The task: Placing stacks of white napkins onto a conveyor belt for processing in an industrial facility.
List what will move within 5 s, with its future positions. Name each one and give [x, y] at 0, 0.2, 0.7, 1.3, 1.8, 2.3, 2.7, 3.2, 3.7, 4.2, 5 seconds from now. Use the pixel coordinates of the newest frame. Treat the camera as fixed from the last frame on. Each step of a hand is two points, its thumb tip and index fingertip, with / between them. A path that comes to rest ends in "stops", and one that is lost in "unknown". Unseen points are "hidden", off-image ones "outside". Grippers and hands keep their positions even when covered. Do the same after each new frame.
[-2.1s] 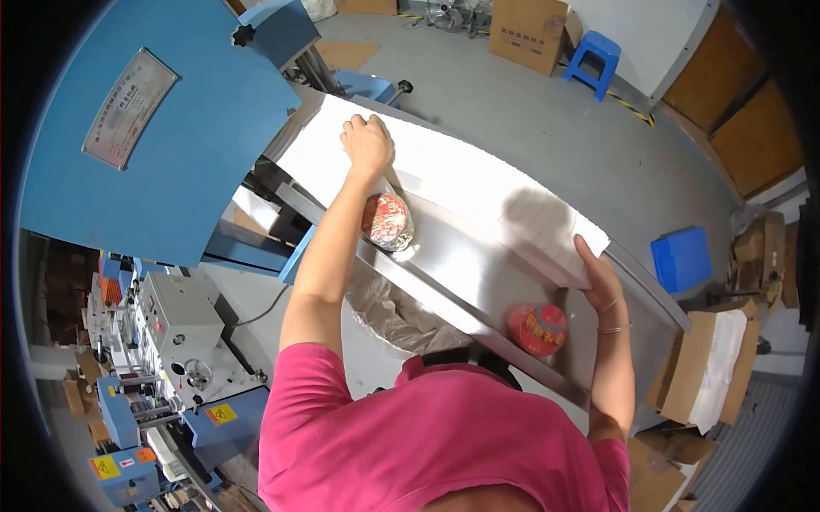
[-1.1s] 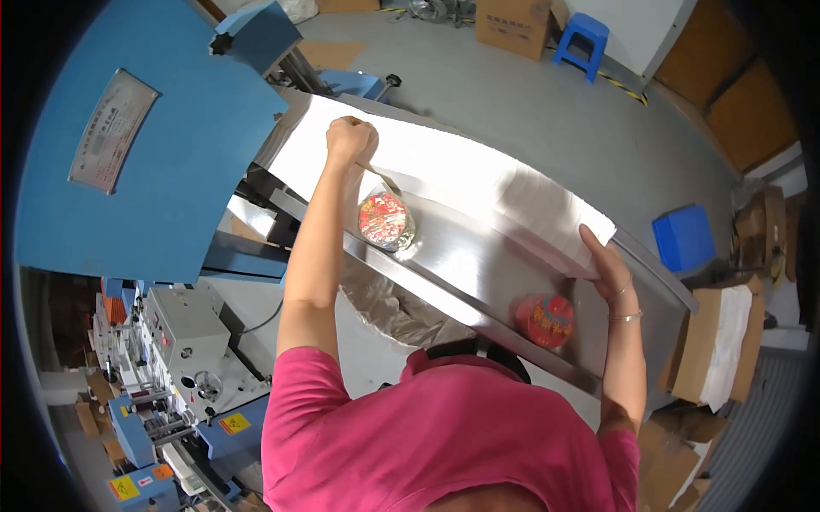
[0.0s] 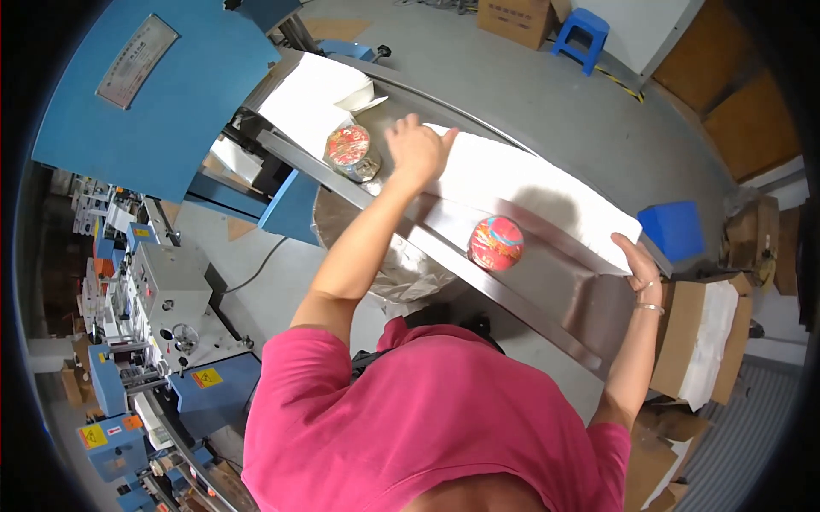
long row of white napkins: [532, 202] [508, 192] [494, 189] [498, 201] [494, 197] [496, 197] [500, 196] [542, 208] [541, 198] [587, 259] outside
red can: [496, 243] [496, 243] [504, 240] [428, 92] [406, 91] [381, 101] [379, 105] [379, 105] [379, 105] [379, 105] hidden
jar with red patterned foil top: [352, 152] [352, 152] [352, 152] [352, 152] [352, 152] [352, 152] [356, 146] [419, 189] [419, 189] [419, 189] hidden
left hand: [452, 131]/[419, 135] [417, 132]/[384, 131] [520, 271]/[500, 230] [416, 61]/[432, 74] [405, 69]/[401, 76] [379, 110]/[375, 78] [384, 132]/[363, 139] [436, 130]/[428, 135] [492, 146]/[468, 139] [520, 177]/[527, 148] outside
right hand: [616, 234]/[610, 229] [602, 229]/[595, 223] [606, 227]/[601, 226] [615, 233]/[607, 237] [616, 232]/[608, 237] [614, 231]/[605, 235] [612, 230]/[605, 231] [615, 259]/[607, 256] [607, 244]/[604, 244] [623, 334]/[634, 324] outside

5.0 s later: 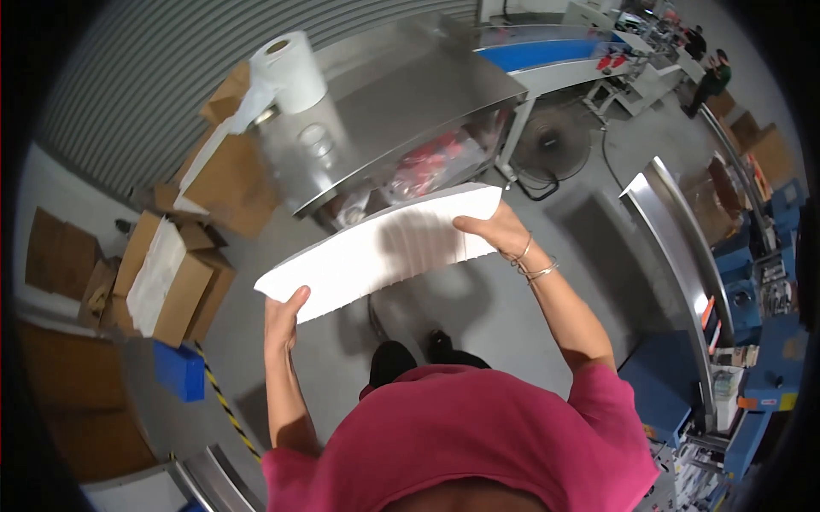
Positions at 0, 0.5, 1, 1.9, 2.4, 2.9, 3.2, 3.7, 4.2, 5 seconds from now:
long row of white napkins: [382, 246] [432, 116] [419, 99] [428, 107] [432, 104] [427, 108] [439, 101] [423, 126] [440, 95] [438, 98]
small white napkin stack: hidden hidden hidden [496, 33] outside outside outside outside outside hidden
small white napkin stack: hidden hidden hidden hidden hidden [491, 70] [504, 51] stops
small white napkin stack: hidden hidden hidden hidden hidden hidden hidden [497, 67] [526, 42] [526, 42]
small white napkin stack: hidden hidden hidden hidden hidden hidden hidden hidden [494, 57] [509, 48]
left hand: [306, 289]/[291, 269] [370, 123]/[358, 134] [363, 111]/[350, 133] [345, 132]/[328, 154] [340, 134]/[329, 155] [333, 140]/[329, 156] [340, 135]/[340, 145] [343, 134]/[343, 143] unknown
right hand: [456, 222]/[456, 199] [489, 104]/[489, 99] [466, 74]/[472, 80] [489, 82]/[492, 87] [482, 65]/[477, 77] [488, 79]/[487, 85] [490, 65]/[483, 76] [497, 72]/[495, 78] [483, 63]/[481, 77] [487, 65]/[481, 75]

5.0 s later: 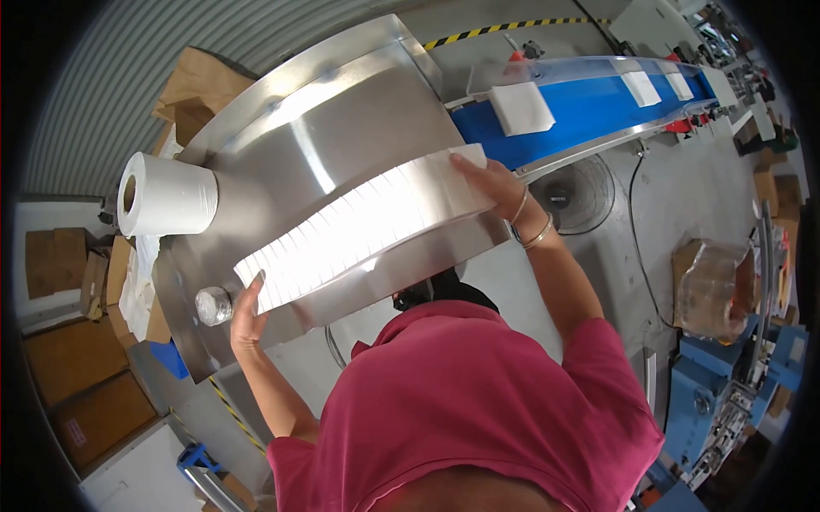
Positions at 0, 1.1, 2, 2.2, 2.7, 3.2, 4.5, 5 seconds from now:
long row of white napkins: [363, 220] [366, 217] [371, 214] [364, 214] [374, 215] [384, 211] stops
small white napkin stack: [471, 159] [673, 92] [673, 92] [673, 92] [673, 92] hidden hidden hidden
small white napkin stack: hidden [468, 155] [548, 105] [548, 105] [548, 105] [548, 105] hidden hidden
small white napkin stack: hidden hidden [475, 153] [476, 157] [549, 104] [549, 104] [549, 104] hidden
small white napkin stack: hidden hidden hidden hidden [474, 153] [504, 114] [691, 90] [691, 90]
small white napkin stack: hidden hidden hidden hidden hidden hidden [498, 125] [661, 89]
left hand: [252, 282]/[261, 271] [258, 276]/[266, 265] [267, 269]/[277, 259] [266, 269]/[276, 258] [279, 262]/[290, 253] [288, 260]/[295, 252] [289, 252]/[295, 246] [289, 252]/[295, 246]
right hand: [463, 154]/[454, 159] [451, 152]/[448, 160] [457, 145]/[453, 159] [469, 161]/[470, 158] [455, 146]/[448, 158] [510, 128]/[490, 140] [500, 127]/[481, 133] [456, 153]/[456, 157]

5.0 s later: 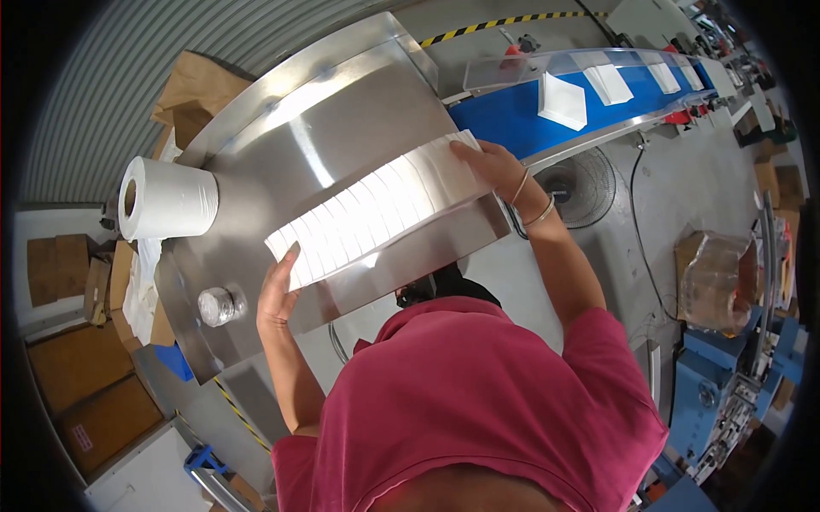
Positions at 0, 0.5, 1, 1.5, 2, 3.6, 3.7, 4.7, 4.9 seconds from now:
long row of white napkins: [378, 207] [386, 203] [372, 210] [381, 204] [387, 202] [409, 194] stops
small white napkin stack: [466, 145] [504, 105] [504, 105] [504, 105] [504, 105] hidden hidden hidden hidden
small white napkin stack: hidden hidden [463, 152] [698, 78] [698, 78] [698, 78] [698, 78] hidden hidden
small white napkin stack: hidden hidden hidden [459, 149] [678, 77] [678, 77] [678, 77] hidden hidden
small white napkin stack: hidden hidden hidden hidden [466, 149] [687, 72] stops
small white napkin stack: hidden hidden hidden hidden hidden [485, 111] [613, 78] stops
left hand: [288, 253]/[295, 247] [289, 251]/[298, 245] [296, 250]/[300, 246] [309, 241]/[312, 239] [318, 237]/[323, 235] [344, 221]/[335, 223] [347, 221]/[339, 221] [374, 205]/[342, 219] unknown
right hand: [452, 149]/[452, 153] [477, 141]/[457, 155] [458, 171]/[467, 165] [448, 150]/[441, 160] [453, 150]/[445, 163] [484, 129]/[465, 146] [479, 131]/[458, 151] [448, 152]/[445, 155] [459, 143]/[450, 155]

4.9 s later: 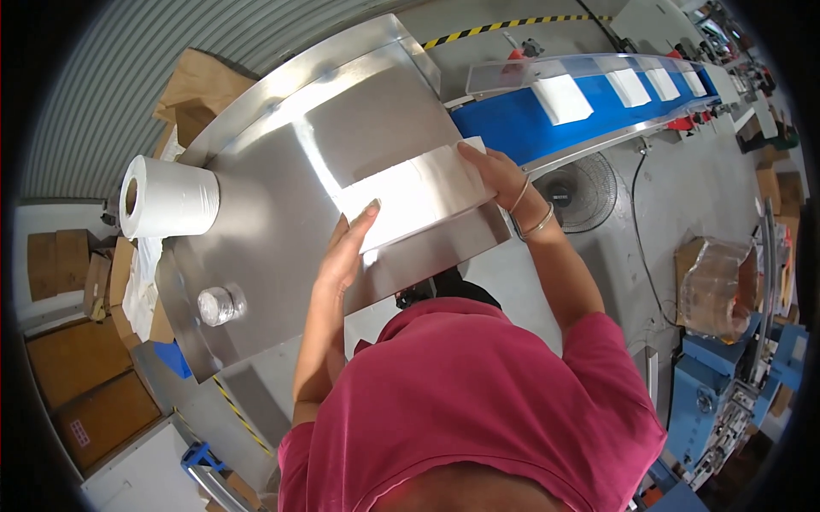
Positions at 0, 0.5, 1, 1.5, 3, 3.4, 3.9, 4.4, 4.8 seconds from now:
long row of white napkins: [414, 192] [416, 193] [417, 197] [427, 187] [432, 184] [428, 188] [441, 179] [447, 183] [436, 178]
small white napkin stack: [474, 151] [693, 85] [693, 85] [693, 85] [693, 85] [693, 85] hidden hidden hidden
small white napkin stack: hidden [464, 154] [487, 147] [662, 87] [662, 87] [662, 87] [662, 87] [662, 87] hidden
small white napkin stack: hidden hidden hidden [466, 150] [696, 83] stops
small white napkin stack: hidden hidden hidden hidden [462, 158] [480, 165] [654, 85] stops
small white napkin stack: hidden hidden hidden hidden hidden hidden [464, 155] [509, 112] [571, 95]
right hand: [461, 147]/[452, 159] [457, 150]/[449, 160] [498, 140]/[488, 139] [456, 147]/[447, 157] [446, 157]/[441, 162] [473, 170]/[474, 162] [446, 156]/[443, 159] [502, 131]/[486, 138] [435, 158]/[432, 160]

